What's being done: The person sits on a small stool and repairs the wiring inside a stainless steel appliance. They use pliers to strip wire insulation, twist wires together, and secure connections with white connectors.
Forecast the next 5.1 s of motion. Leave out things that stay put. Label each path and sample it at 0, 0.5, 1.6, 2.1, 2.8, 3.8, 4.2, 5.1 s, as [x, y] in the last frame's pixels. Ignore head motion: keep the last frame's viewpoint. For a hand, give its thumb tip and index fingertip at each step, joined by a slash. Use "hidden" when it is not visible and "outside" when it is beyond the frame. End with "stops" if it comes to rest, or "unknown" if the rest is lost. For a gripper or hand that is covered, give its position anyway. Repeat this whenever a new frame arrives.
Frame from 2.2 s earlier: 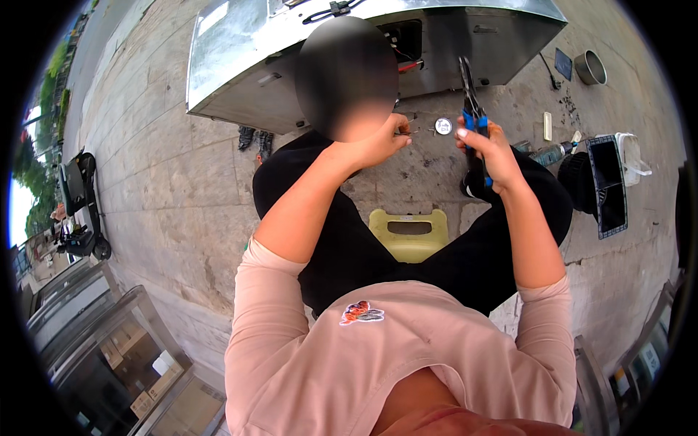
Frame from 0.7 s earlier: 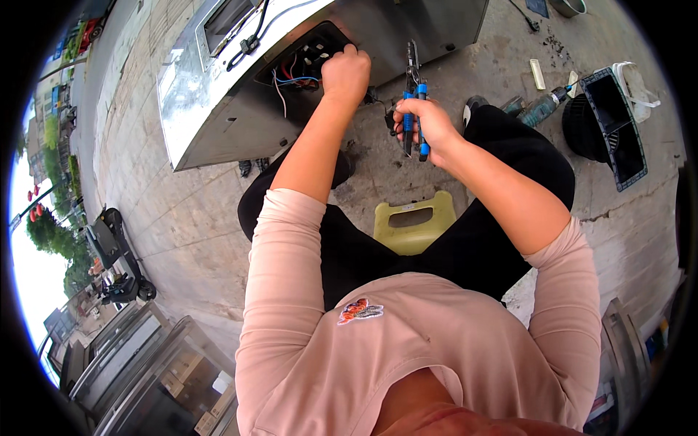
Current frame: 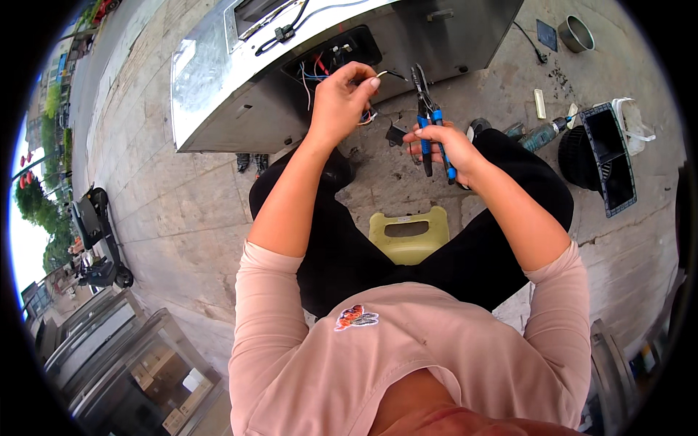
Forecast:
blue-handled wire stripper pliers: [429, 117] [421, 115] [398, 113] [402, 114] [399, 116] [403, 113] [419, 107] hidden
red sleeved wire: [373, 78] [367, 86] [381, 91] [362, 78] hidden [352, 85] [356, 82] [348, 83]
left hand: [377, 82]/[376, 81] [366, 76]/[368, 78] [381, 93]/[380, 89] [379, 82]/[378, 79] [378, 80]/[376, 79] [383, 91]/[367, 85] [378, 88]/[369, 73] [347, 79]/[349, 77]
right hand: [416, 130]/[412, 134] [412, 130]/[418, 133] [394, 123]/[393, 129] [401, 128]/[396, 130] [396, 136]/[402, 137] [403, 132]/[424, 119] [416, 113]/[416, 129] [391, 37]/[390, 18]

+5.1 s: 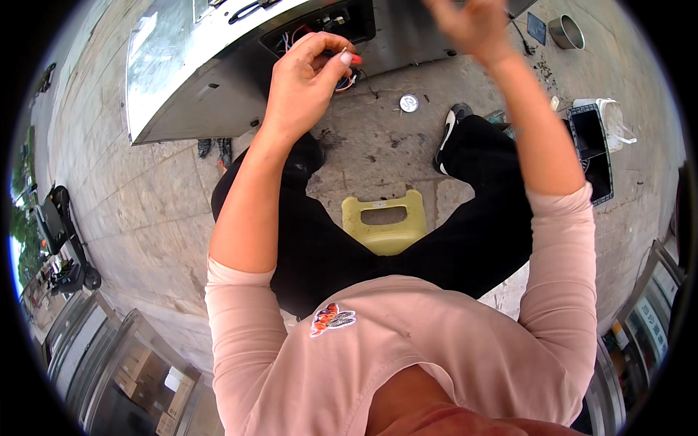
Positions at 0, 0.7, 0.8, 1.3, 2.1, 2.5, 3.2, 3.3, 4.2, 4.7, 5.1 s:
black capacitor with leads: hidden [407, 97] [390, 118] [367, 101] [363, 88] [364, 90] [378, 89] [384, 90] [375, 96] [376, 90] [377, 86]
red sleeved wire: [356, 59] [358, 60] [368, 62] [360, 46] hidden hidden [347, 44] [346, 45] [352, 45] [360, 51] [367, 57]
left hand: [350, 54]/[351, 52] [351, 60]/[350, 53] [358, 60]/[358, 54] [355, 57]/[355, 47] [335, 50]/[338, 44] [335, 57]/[337, 48] [344, 54]/[338, 50] [343, 56]/[340, 51] [341, 55]/[339, 52] [342, 55]/[340, 63] [354, 53]/[346, 44]
right hand: [410, 11]/outside [403, 66]/[401, 66] [399, 64]/[397, 62] [366, 59]/[359, 54] [347, 57]/[344, 50] [346, 60]/[342, 53] [356, 57]/[351, 50] [356, 58]/[352, 52] [357, 63]/[353, 59] [361, 60]/[357, 52] [376, 37]/[375, 37]

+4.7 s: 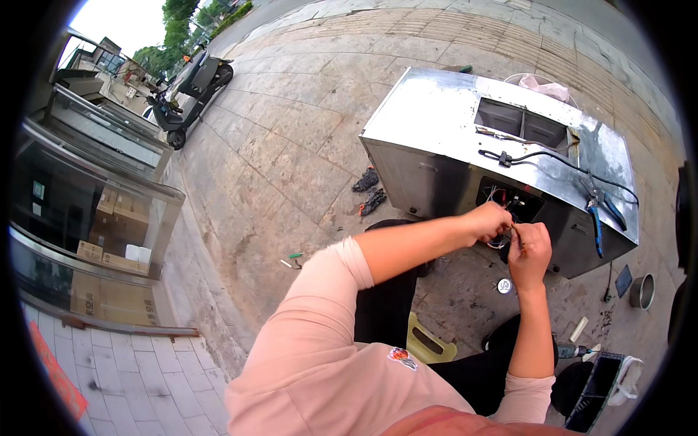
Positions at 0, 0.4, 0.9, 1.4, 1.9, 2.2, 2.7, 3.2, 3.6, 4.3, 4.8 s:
black capacitor with leads: [510, 251] [510, 250] [507, 252] [510, 254] [511, 253] [513, 256] [516, 259] [517, 258] [513, 262] [519, 261] [522, 261]
left hand: [509, 221]/[505, 225] [518, 226]/[519, 219] [518, 225]/[516, 230] [518, 229]/[513, 222] [520, 230]/[520, 222] [525, 227]/[519, 229] [525, 231]/[521, 223] [522, 230]/[522, 219] [530, 225]/[521, 224] [523, 218]/[512, 231] [528, 232]/[531, 228]
right hand: [517, 231]/[519, 227] [529, 225]/[528, 225] [524, 228]/[525, 226] [526, 230]/[526, 229] [530, 228]/[530, 227] [530, 231]/[532, 229] [533, 231]/[536, 229] [534, 230]/[537, 227] [534, 232]/[536, 230] [527, 237]/[529, 230] [529, 235]/[531, 230]

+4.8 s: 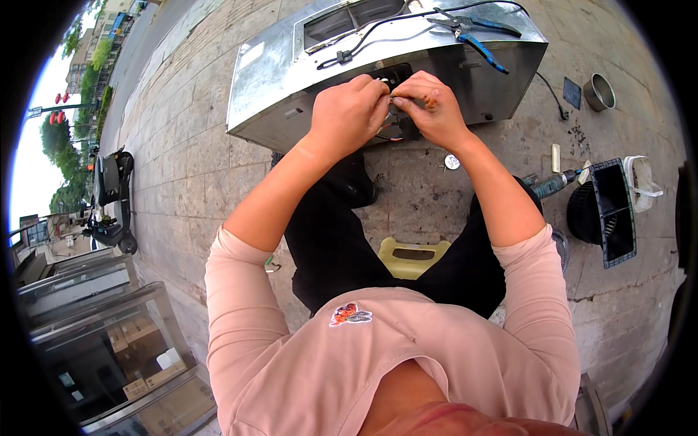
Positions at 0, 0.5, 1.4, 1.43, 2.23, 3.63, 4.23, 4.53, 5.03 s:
black capacitor with leads: [408, 128] [410, 126] [409, 127] [409, 127] hidden [402, 113] [412, 113] [402, 114] [387, 115]
red sleeved wire: hidden [390, 100] [389, 100] [389, 101] [400, 99] [408, 84] [402, 85] [396, 96] [400, 90]
left hand: [386, 99]/[385, 93] [380, 97]/[374, 92] [379, 95]/[382, 90] [379, 96]/[382, 91] [415, 97]/[406, 71] [405, 88]/[403, 69] [405, 87]/[401, 76] [412, 90]/[405, 74] [398, 90]/[399, 81]
right hand: [395, 102]/[394, 96] [396, 98]/[395, 90] [394, 98]/[393, 92] [394, 98]/[393, 92] [408, 82]/[408, 77] [417, 72]/[410, 70] [410, 73]/[406, 72] [412, 74]/[410, 72] [447, 98]/[445, 99]

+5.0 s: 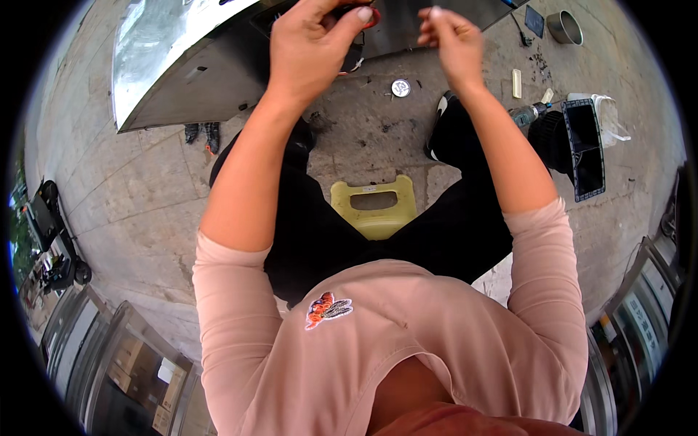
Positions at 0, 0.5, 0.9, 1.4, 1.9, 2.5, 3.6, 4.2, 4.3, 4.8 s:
blue-handled wire stripper pliers: [509, 3] [509, 3] [509, 3] [509, 3] [509, 3] [509, 3] [431, 29] [409, 32] stops
black capacitor with leads: [351, 57] [344, 42] [340, 32] hidden hidden hidden hidden hidden hidden hidden
red sleeved wire: [373, 16] [360, 26] [361, 30] [361, 23] [367, 39] [356, 37] hidden hidden hidden hidden
small white crimp connector: hidden hidden hidden hidden [414, 39] [385, 33] [394, 28] [391, 32] [391, 32] hidden
left hand: [370, 16]/[370, 3] [327, 42]/[328, 30] [325, 50]/[322, 34] [343, 43]/[347, 28] [357, 48]/[366, 38] [363, 43]/[373, 25] [355, 36]/[379, 22] [364, 35]/[380, 24] stops
right hand: [423, 25]/[417, 26] [409, 93]/[407, 90] [403, 90]/[404, 89] [415, 89]/[418, 87] [421, 42]/[417, 38] [394, 34]/[393, 25] [418, 62]/[407, 45] [391, 62]/[388, 49] [390, 61]/[387, 49] [385, 58]/[390, 56]

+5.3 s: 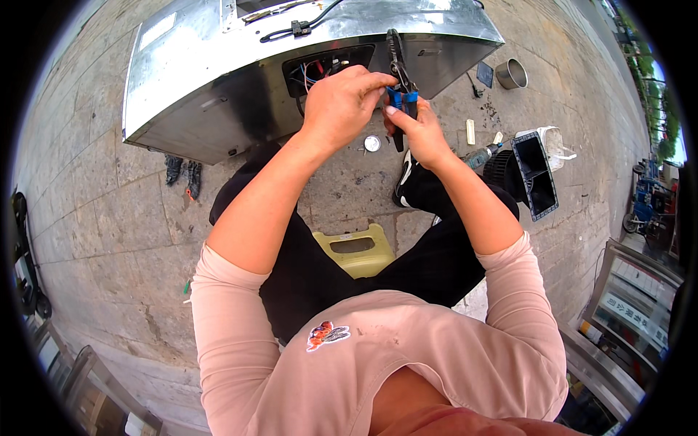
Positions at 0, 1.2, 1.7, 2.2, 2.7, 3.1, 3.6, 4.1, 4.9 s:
blue-handled wire stripper pliers: [401, 89] [444, 10] [463, 27] [463, 27] [463, 27] [463, 27] [463, 27] [463, 27] [448, 15]
black capacitor with leads: hidden [347, 106] [366, 118] [363, 116] [371, 110] [374, 108] [378, 108] [372, 113] [358, 101]
red sleeved wire: hidden [370, 83] [377, 96] [360, 99] [373, 88] [374, 84] [376, 80] [379, 84] [372, 79]
small white crimp connector: hidden [384, 66] [393, 86] [390, 81] [390, 78] [371, 85] hidden hidden hidden
left hand: [377, 90]/[388, 81] [358, 83]/[365, 70] [369, 89]/[374, 81] [359, 80]/[356, 68] [367, 87]/[371, 74] [368, 77]/[366, 78] [370, 84]/[368, 75] [375, 84]/[374, 80] [367, 62]/[367, 67]
right hand: [384, 108]/[388, 110] [438, 18]/[463, 13] [382, 96]/[372, 88] [381, 83]/[375, 87] [382, 83]/[378, 84] [377, 98]/[375, 87] [383, 87]/[382, 75] [385, 86]/[384, 81] [457, 42]/[467, 20]

